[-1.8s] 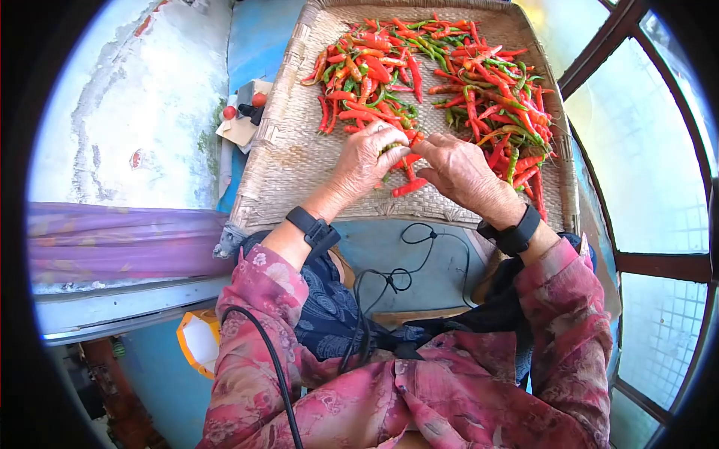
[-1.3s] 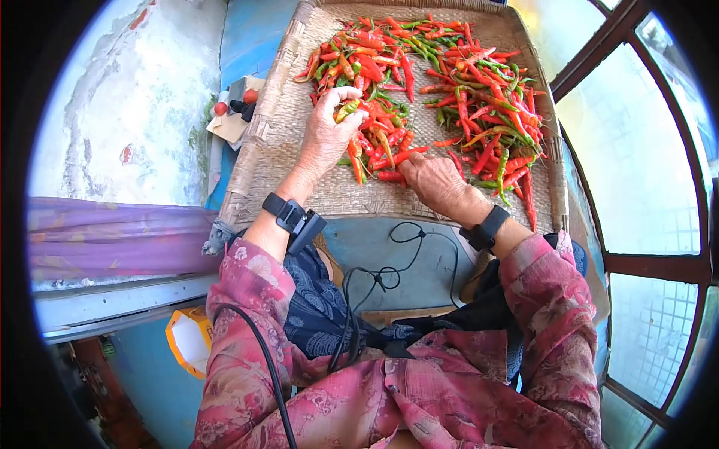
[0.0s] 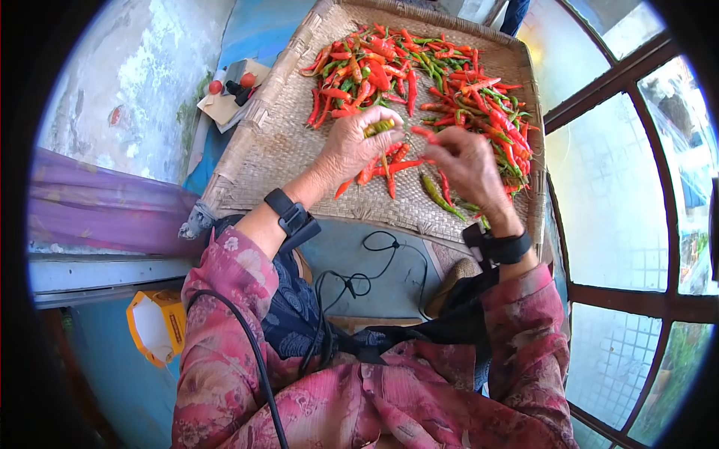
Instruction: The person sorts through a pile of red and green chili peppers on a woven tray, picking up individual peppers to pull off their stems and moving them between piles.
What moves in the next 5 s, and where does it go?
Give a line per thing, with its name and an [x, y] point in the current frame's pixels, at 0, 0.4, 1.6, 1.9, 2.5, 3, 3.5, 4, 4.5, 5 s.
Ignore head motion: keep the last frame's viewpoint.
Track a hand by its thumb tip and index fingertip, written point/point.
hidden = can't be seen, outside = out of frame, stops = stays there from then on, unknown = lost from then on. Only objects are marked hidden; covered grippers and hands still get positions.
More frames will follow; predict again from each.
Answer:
bunch of yellow-green chilies: [380, 127] [379, 120] [353, 105] [366, 138] [379, 179] hidden hidden hidden hidden hidden
orange-red chili: hidden hidden [385, 151] [511, 99] [533, 128] [533, 128] [533, 128] [533, 128] [533, 128] hidden
short yellow-green chili: hidden hidden hidden hidden [403, 157] [519, 109] [525, 112] [525, 112] [525, 112] hidden
yellow chili: hidden hidden hidden hidden hidden hidden [416, 146] [531, 99] [528, 168] [528, 168]
long red chili: hidden hidden hidden hidden hidden hidden hidden [398, 180] [405, 164] [527, 111]
left hand: [400, 137]/[397, 129] [399, 126]/[393, 121] [365, 96]/[373, 100] [376, 111]/[381, 122] [407, 156]/[419, 151] [378, 171]/[390, 158] [399, 135]/[402, 133] [383, 168]/[378, 156] [398, 165]/[395, 153] [380, 167]/[370, 148]
right hand: [430, 151]/[433, 146] [414, 152]/[411, 166] [396, 170]/[401, 169] [511, 110]/[521, 100] [411, 164]/[409, 159] [516, 113]/[517, 111] [400, 171]/[405, 144] [507, 108]/[511, 113] [410, 174]/[422, 163] [513, 113]/[523, 111]

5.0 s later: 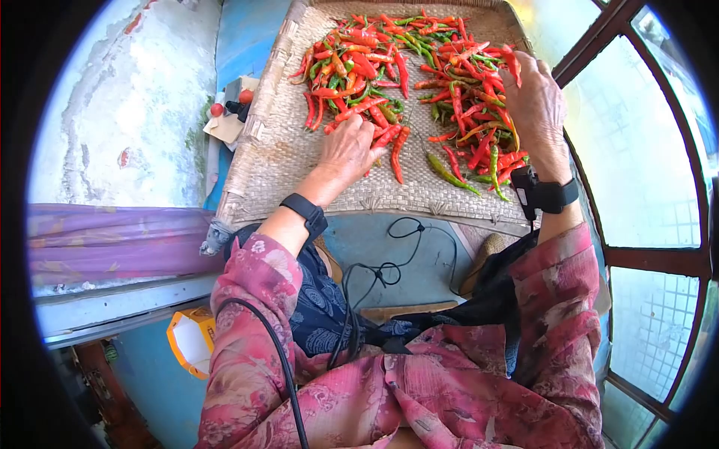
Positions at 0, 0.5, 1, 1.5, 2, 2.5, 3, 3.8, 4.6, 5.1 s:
plump red chili: [385, 137] [401, 122] [530, 63] hidden hidden hidden hidden hidden hidden hidden
red chili: hidden hidden [367, 134] [396, 139] [481, 62] hidden hidden hidden hidden hidden
red chili: hidden hidden hidden hidden [365, 109] [406, 120] [465, 78] hidden hidden hidden
slender red chili: hidden hidden hidden hidden hidden hidden hidden [357, 149] [420, 92] hidden
glossy red chili: hidden hidden hidden hidden hidden hidden hidden hidden [359, 164] [384, 140]
left hand: [381, 154]/[367, 138] [398, 142]/[392, 139] [358, 143]/[355, 132] [395, 149]/[394, 139] [357, 123]/[349, 113] [392, 129]/[391, 121] [363, 135]/[361, 125] [352, 164]/[349, 140] [361, 139]/[352, 139] [383, 148]/[382, 134]
right hand: [502, 72]/[512, 67] [398, 140]/[410, 135] [513, 59]/[528, 59] [414, 154]/[410, 140] [497, 77]/[505, 71] [437, 132]/[435, 128] [467, 91]/[475, 86] [508, 70]/[516, 56] [446, 106]/[446, 103] [411, 147]/[414, 127]

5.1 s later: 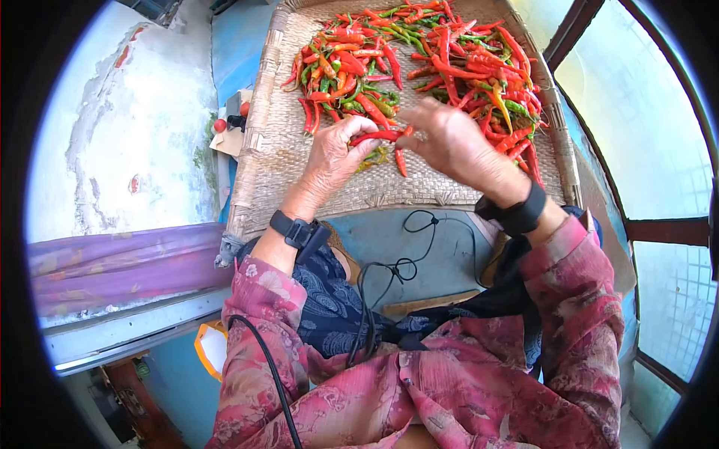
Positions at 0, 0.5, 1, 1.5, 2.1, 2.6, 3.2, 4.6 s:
glossy red chili: [376, 136] [482, 45] [508, 43] [508, 43] hidden hidden hidden hidden
small red chili: hidden [346, 135] [370, 147] [436, 76] hidden hidden hidden hidden
light green chili: hidden hidden hidden [361, 128] [412, 112] [447, 85] [488, 57] hidden
curved orange-red chili: [400, 156] [400, 156] [400, 156] [400, 156] [400, 156] [400, 156] [386, 182] hidden
slender green chili: hidden hidden hidden hidden hidden hidden [357, 169] [473, 31]
left hand: [377, 144]/[374, 131] [354, 142]/[337, 134] [373, 156]/[364, 146] [353, 140]/[349, 133] [395, 133]/[396, 133] [389, 165]/[386, 154] [354, 152]/[351, 147] [376, 127]/[380, 129]
right hand: [404, 139]/[405, 118] [484, 49]/[494, 34] [406, 147]/[382, 125] [457, 72]/[458, 66] [436, 118]/[433, 110] [453, 76]/[444, 62] [404, 179]/[400, 172] [478, 34]/[488, 5]

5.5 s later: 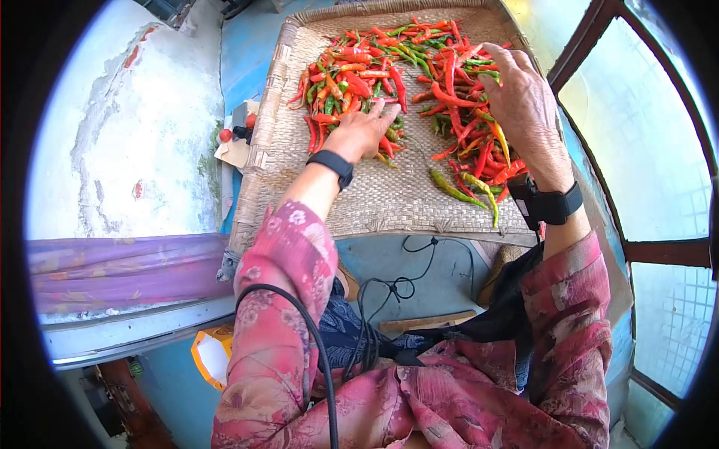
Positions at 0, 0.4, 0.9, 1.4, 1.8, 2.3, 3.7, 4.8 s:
long red chili: hidden hidden [368, 172] [381, 172] [424, 108] hidden hidden hidden
green chili: hidden hidden hidden hidden [337, 162] [374, 159] [422, 144] [487, 87]
olive green chili: hidden hidden hidden hidden [403, 178] [403, 178] [403, 178] [407, 143]
left hand: [362, 141]/[396, 105] [355, 164]/[362, 157] [357, 176]/[353, 156] [373, 176]/[367, 164] [332, 144]/[335, 143] [348, 129]/[362, 126] [420, 152]/[410, 144] [369, 149]/[373, 142]
right hand: [488, 74]/[490, 48] [464, 99]/[464, 91] [410, 167]/[404, 156] [397, 162]/[394, 148] [466, 86]/[462, 82] [446, 109]/[450, 92] [425, 157]/[422, 135] [434, 145]/[427, 139]

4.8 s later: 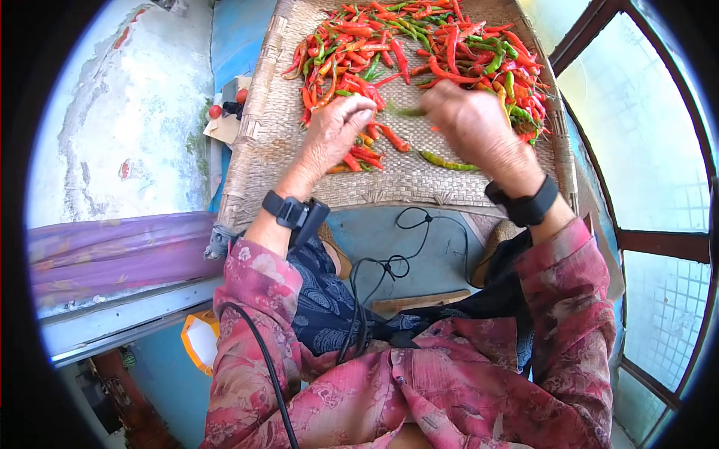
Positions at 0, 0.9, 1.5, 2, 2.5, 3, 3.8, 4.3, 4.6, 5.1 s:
olive green chili: [409, 111] [508, 75] stops
orange-red chili: [393, 137] [392, 134] [519, 66] hidden hidden hidden hidden hidden hidden hidden
red chili: hidden hidden hidden [365, 122] [451, 44] hidden hidden hidden hidden hidden
thin red chili: hidden hidden hidden hidden hidden [389, 129] [456, 49] hidden hidden hidden
red chili: hidden hidden hidden hidden hidden hidden [422, 134] [417, 133] [477, 52] hidden
tapered red chili: hidden hidden [366, 104] [366, 104] [366, 104] [366, 104] [366, 104] [366, 104] [373, 101] [369, 72]
left hand: [368, 117]/[373, 110] [385, 114]/[382, 113] [377, 122]/[367, 92] [354, 119]/[353, 112] [389, 134]/[381, 122] [392, 143]/[382, 138] [400, 123]/[399, 109] [420, 135]/[417, 130] [361, 110]/[355, 102] [366, 91]/[363, 81]
right hand: [438, 114]/[432, 107] [425, 140]/[421, 133] [471, 71]/[471, 61] [408, 138]/[402, 120] [472, 66]/[482, 62] [459, 86]/[459, 75] [470, 71]/[479, 67] [434, 142]/[433, 129] [480, 66]/[489, 59] [440, 97]/[438, 78]

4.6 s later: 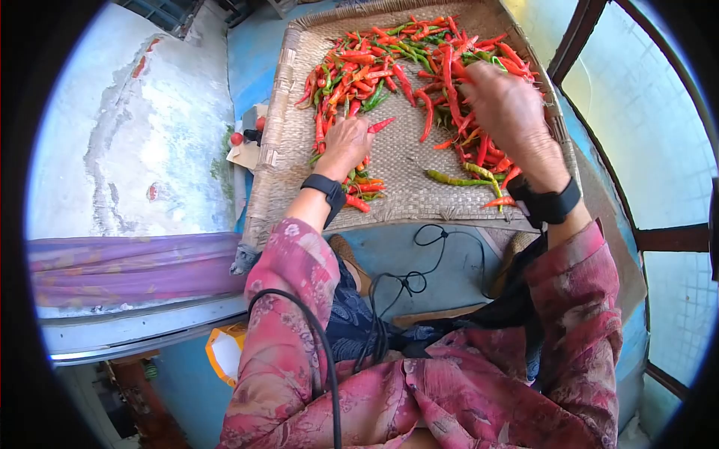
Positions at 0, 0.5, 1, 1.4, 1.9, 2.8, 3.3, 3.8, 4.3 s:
tapered red chili: [380, 126] [370, 100] [389, 132] [478, 24] hidden hidden hidden hidden hidden
orange chili: hidden hidden hidden [433, 158] [410, 145] [433, 109] [449, 85] stops
curved red chili: hidden hidden hidden hidden hidden [410, 149] [427, 107] hidden hidden
dark green chili: hidden hidden hidden hidden hidden hidden [386, 132] [394, 141] [448, 57]
left hand: [369, 135]/[363, 128] [369, 118]/[366, 109] [402, 147]/[399, 141] [411, 174]/[401, 142] [400, 158]/[395, 149] [393, 161]/[392, 147] [387, 146]/[384, 133] [399, 146]/[395, 144] [331, 146]/[332, 137]
right hand: [466, 84]/[474, 76] [432, 119]/[430, 101] [406, 152]/[405, 134] [461, 52]/[472, 59] [427, 131]/[416, 116] [443, 103]/[442, 87] [417, 115]/[422, 120] [388, 132]/[394, 142] [464, 51]/[467, 46]

